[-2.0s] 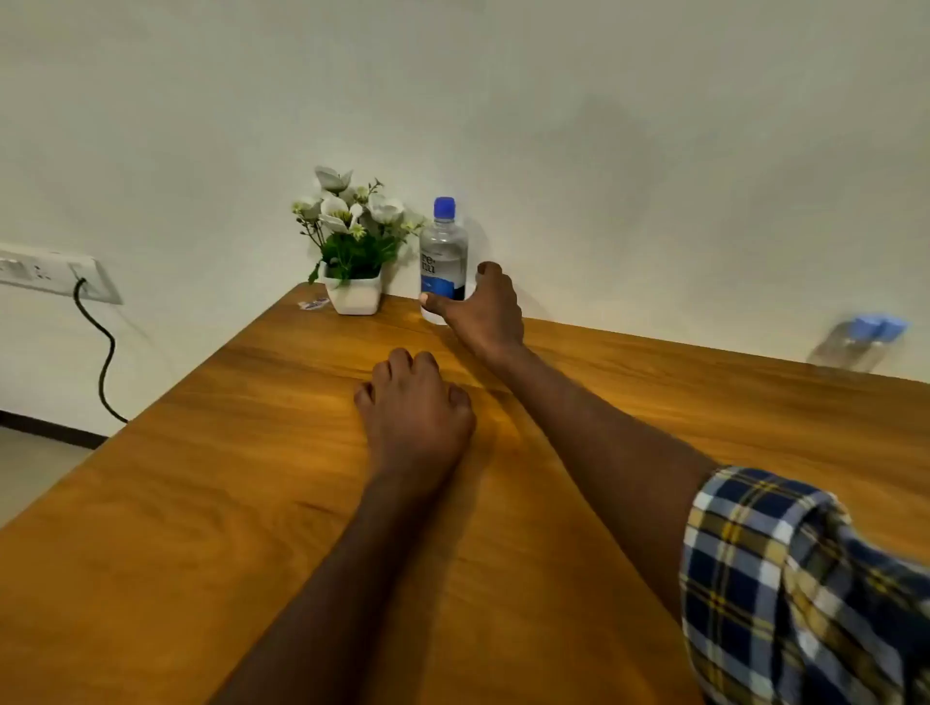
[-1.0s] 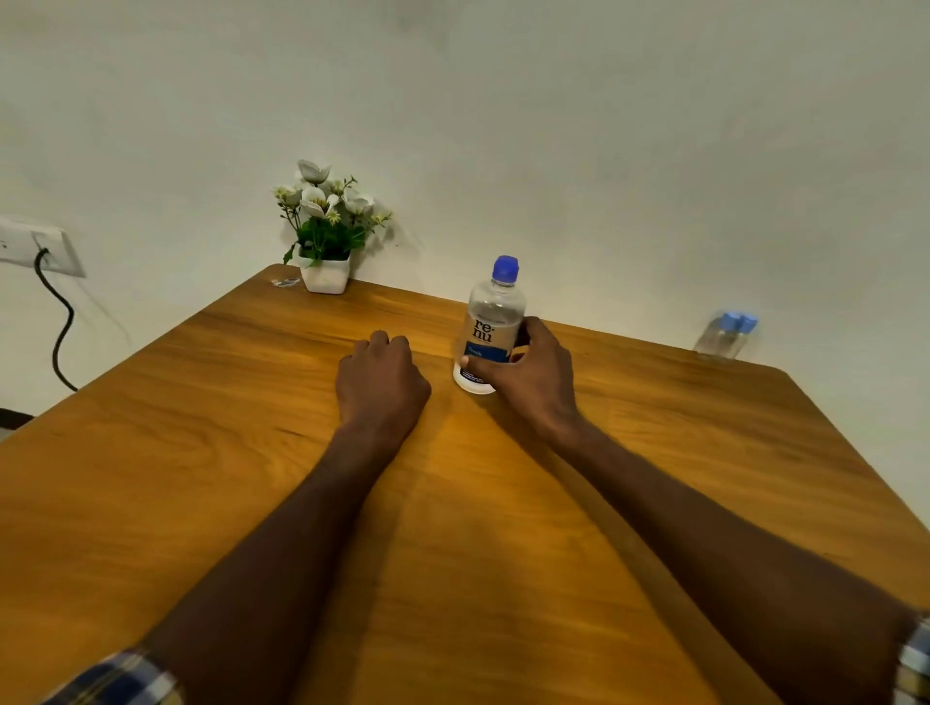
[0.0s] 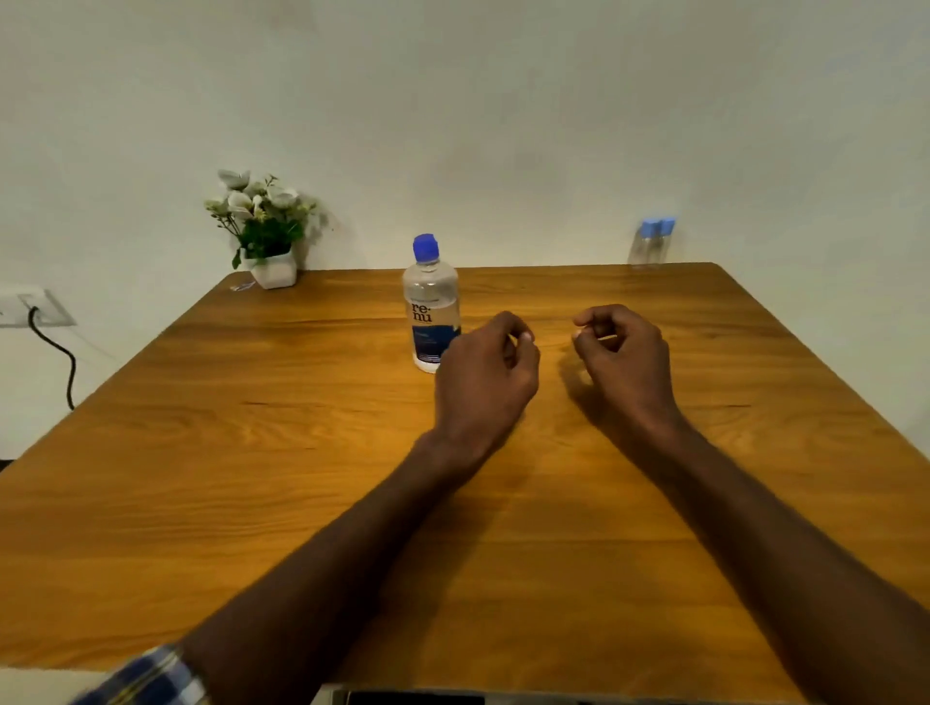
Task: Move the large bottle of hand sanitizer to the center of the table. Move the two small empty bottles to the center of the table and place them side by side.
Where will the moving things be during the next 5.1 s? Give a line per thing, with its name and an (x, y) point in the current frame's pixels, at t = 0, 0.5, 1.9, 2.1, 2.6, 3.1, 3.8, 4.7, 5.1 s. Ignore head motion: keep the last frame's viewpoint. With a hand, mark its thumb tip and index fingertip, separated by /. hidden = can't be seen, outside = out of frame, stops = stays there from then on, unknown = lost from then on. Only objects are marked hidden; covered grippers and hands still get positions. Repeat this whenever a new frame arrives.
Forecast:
small clear plastic bottle: (642, 251) (642, 251) (617, 254) (603, 287) (569, 346) (565, 353) (556, 352) (554, 341) (554, 341)
small light blue cap: (650, 228) (650, 228) (631, 225) (625, 255) (582, 309) (569, 315) (560, 316) (559, 307) (559, 307)
left hand: (528, 334)/(531, 332) (587, 306)/(572, 292) (588, 299)/(573, 291) (568, 307)/(568, 290) (527, 367)/(540, 332) (542, 364)/(548, 330) (555, 350)/(550, 330) (648, 373)/(660, 355) (666, 317)/(650, 304)
right hand: (579, 334)/(576, 319) (647, 274)/(673, 260) (624, 231)/(636, 219) (620, 258)/(632, 243) (575, 319)/(586, 293) (554, 333)/(571, 300) (549, 342)/(560, 307) (698, 310)/(703, 282) (712, 295)/(709, 282)

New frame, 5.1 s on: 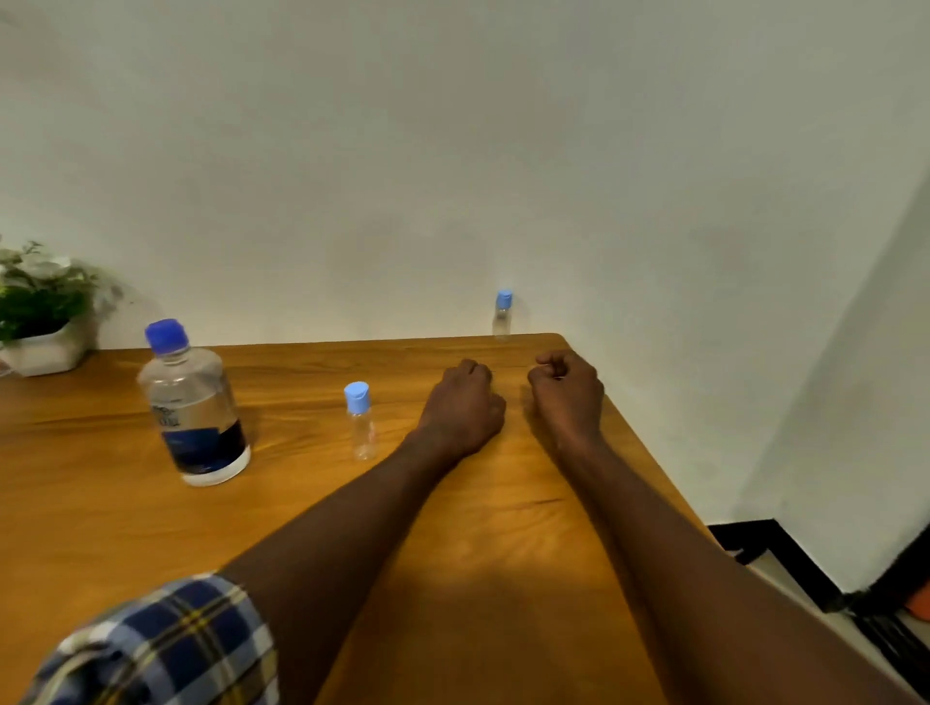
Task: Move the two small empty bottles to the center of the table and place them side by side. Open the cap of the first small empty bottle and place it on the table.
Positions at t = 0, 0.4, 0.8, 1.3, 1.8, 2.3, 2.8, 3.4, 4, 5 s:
small clear plastic bottle: (362, 436) (362, 436) (362, 436) (362, 436) (362, 436) (362, 436) (362, 436) (358, 429) (264, 530) (268, 484)
small light blue cap: (357, 397) (357, 397) (357, 397) (357, 397) (357, 397) (357, 397) (357, 397) (350, 398) (236, 470) (204, 477)
small clear plastic bottle: (501, 323) (501, 323) (517, 317) (514, 377) (407, 424) (402, 429) (393, 432) stops
small light blue cap: (504, 299) (504, 299) (527, 291) (530, 342) (418, 384) (414, 389) (391, 396) stops
left hand: (497, 395)/(485, 381) (492, 372)/(473, 356) (497, 372)/(479, 364) (420, 491)/(446, 484) (307, 463)/(327, 444) (312, 455)/(319, 416) (159, 455)/(172, 443) (236, 485)/(250, 477) (208, 477)/(238, 453) (215, 475)/(235, 465)
right hand: (538, 371)/(536, 358) (482, 324)/(515, 314) (506, 313)/(520, 316) (504, 368)/(519, 359) (402, 415)/(416, 399) (391, 444)/(430, 389) (351, 425)/(358, 402) (332, 404)/(363, 374) (221, 487)/(231, 470) (235, 481)/(250, 494)

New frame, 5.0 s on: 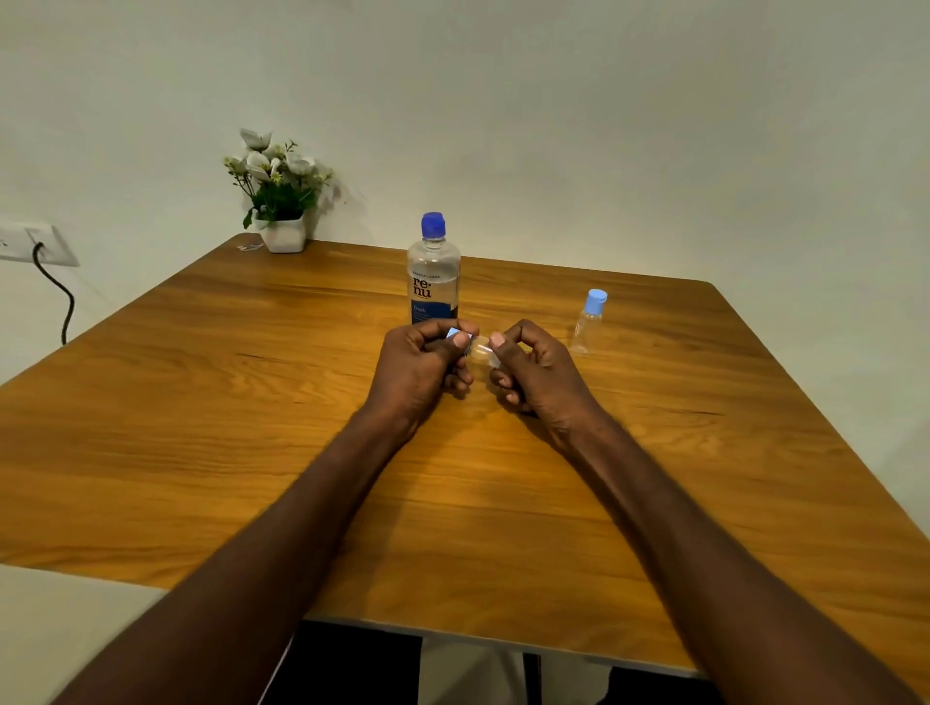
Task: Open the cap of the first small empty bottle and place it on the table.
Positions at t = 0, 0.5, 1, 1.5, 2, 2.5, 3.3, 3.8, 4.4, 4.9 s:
small clear plastic bottle: (487, 353) (491, 346) (491, 346) (490, 354) (491, 355) (491, 357) (493, 358) (490, 358) (488, 361) (429, 374)
small light blue cap: (455, 336) (455, 330) (457, 331) (461, 336) (461, 336) (463, 337) (463, 338) (463, 338) (455, 334) (334, 341)
left hand: (462, 336)/(472, 333) (464, 331)/(475, 327) (468, 334)/(467, 327) (468, 338)/(469, 329) (468, 339)/(469, 330) (470, 340)/(470, 331) (470, 340)/(471, 331) (471, 342)/(471, 333) (467, 334)/(464, 335) (343, 335)/(332, 322)
right hand: (488, 339)/(494, 351) (506, 332)/(495, 342) (502, 338)/(497, 340) (499, 337)/(494, 344) (498, 338)/(493, 346) (500, 334)/(495, 344) (496, 342)/(494, 345) (496, 341)/(492, 347) (499, 348)/(485, 343) (429, 360)/(438, 327)

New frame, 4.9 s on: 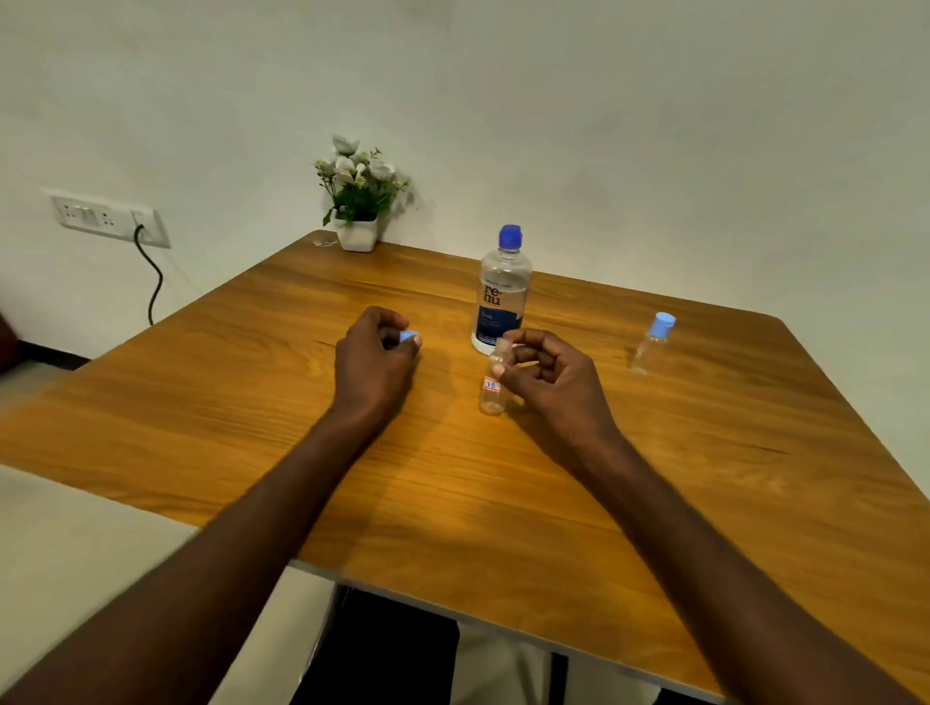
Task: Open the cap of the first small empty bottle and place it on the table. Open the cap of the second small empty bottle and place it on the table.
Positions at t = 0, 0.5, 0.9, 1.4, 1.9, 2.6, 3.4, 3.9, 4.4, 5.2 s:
small clear plastic bottle: (496, 379) (471, 361) stops
small clear plastic bottle: (650, 355) (650, 355) (650, 355) (650, 355) (654, 358) (645, 358) (632, 350) (632, 354) stops
small light blue cap: (661, 324) (661, 324) (661, 324) (661, 324) (665, 327) (625, 333) (605, 325) stops
left hand: (415, 334)/(406, 321) (410, 349)/(406, 330) (416, 344)/(401, 310) (435, 321)/(438, 306) (616, 339)/(624, 316) (621, 330)/(635, 328) (599, 324)/(611, 317) (595, 327)/(607, 319) stops
right hand: (499, 366)/(509, 335) (462, 356)/(480, 323) (470, 354)/(492, 321) (549, 333)/(593, 317) (635, 348)/(672, 324) (652, 330)/(621, 363) (648, 330)/(623, 353) (637, 334)/(623, 345) stops

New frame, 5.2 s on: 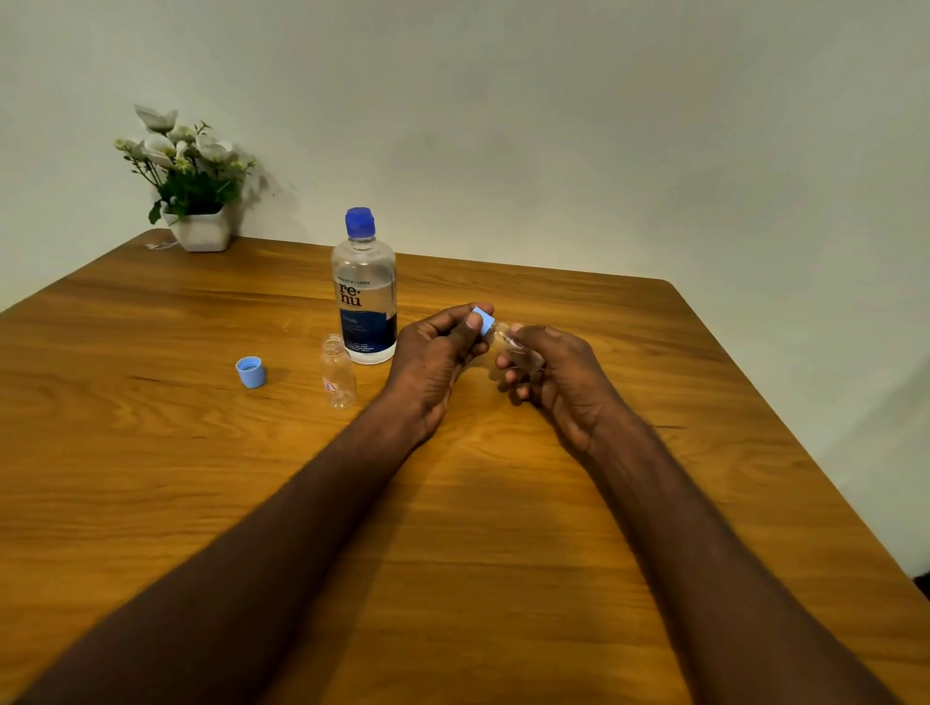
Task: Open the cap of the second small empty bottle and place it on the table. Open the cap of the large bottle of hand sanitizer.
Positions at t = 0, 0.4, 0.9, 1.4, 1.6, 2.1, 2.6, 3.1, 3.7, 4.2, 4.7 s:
small clear plastic bottle: (337, 374) (337, 374) (337, 374) (337, 374) (337, 374) (337, 374) (337, 374) (337, 374) (355, 374) (366, 380) (366, 380)
small clear plastic bottle: (517, 349) (518, 350) (516, 353) (509, 351) (516, 345) (451, 350) (440, 366) stops
small light blue cap: (481, 321) (481, 321) (480, 322) (478, 316) (473, 316) (287, 347) (251, 402) stops
left hand: (476, 322)/(483, 310) (475, 323)/(484, 311) (476, 322)/(484, 312) (473, 317)/(482, 307) (459, 307)/(473, 297) (312, 346)/(294, 308) (282, 396)/(269, 397) (291, 409)/(251, 371) (288, 389)/(256, 345) (272, 368)/(269, 352) (351, 387)/(316, 342)
right hand: (514, 327)/(503, 336) (510, 328)/(501, 335) (510, 329)/(502, 336) (498, 347)/(499, 330) (504, 341)/(504, 320) (442, 347)/(459, 313) (438, 362)/(461, 318) (433, 358)/(474, 305) (336, 379)/(372, 349) (355, 382)/(402, 332) (306, 274)/(375, 216)

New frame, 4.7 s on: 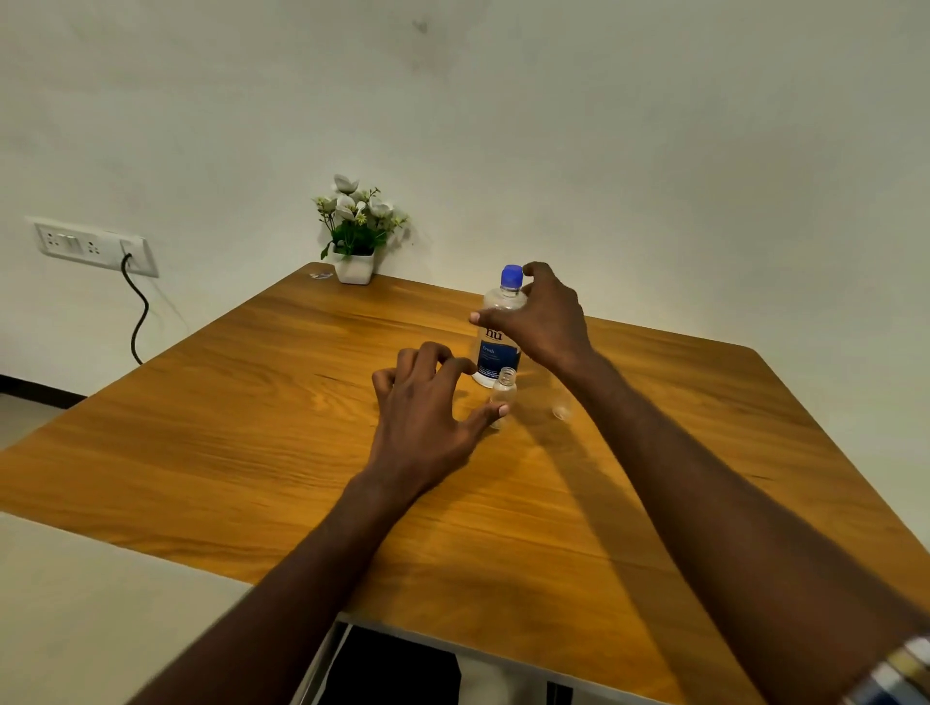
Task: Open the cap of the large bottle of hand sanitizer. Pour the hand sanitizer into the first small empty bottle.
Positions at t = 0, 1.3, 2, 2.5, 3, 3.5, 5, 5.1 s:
large clear bottle with blue label: (501, 336) (501, 336) (501, 336) (501, 329) (622, 267) (681, 339) (615, 329) (615, 330)
dark blue bottle cap: (511, 276) (466, 245) (429, 359) stops
small clear plastic bottle: (503, 398) (503, 398) (503, 398) (503, 398) (503, 395) (521, 333) (553, 331) (554, 332)
left hand: (505, 401)/(473, 364) (469, 252)/(473, 237) (433, 343)/(435, 351) (415, 300)/(425, 295) (529, 411)/(504, 364) (537, 341)/(527, 318) (547, 337)/(551, 309) (549, 338)/(553, 311)
right hand: (470, 312)/(521, 272) (474, 327)/(516, 302) (477, 329)/(515, 303) (473, 317)/(513, 298) (607, 233)/(654, 219) (656, 309)/(703, 289) (588, 344)/(611, 294) (589, 346)/(610, 295)

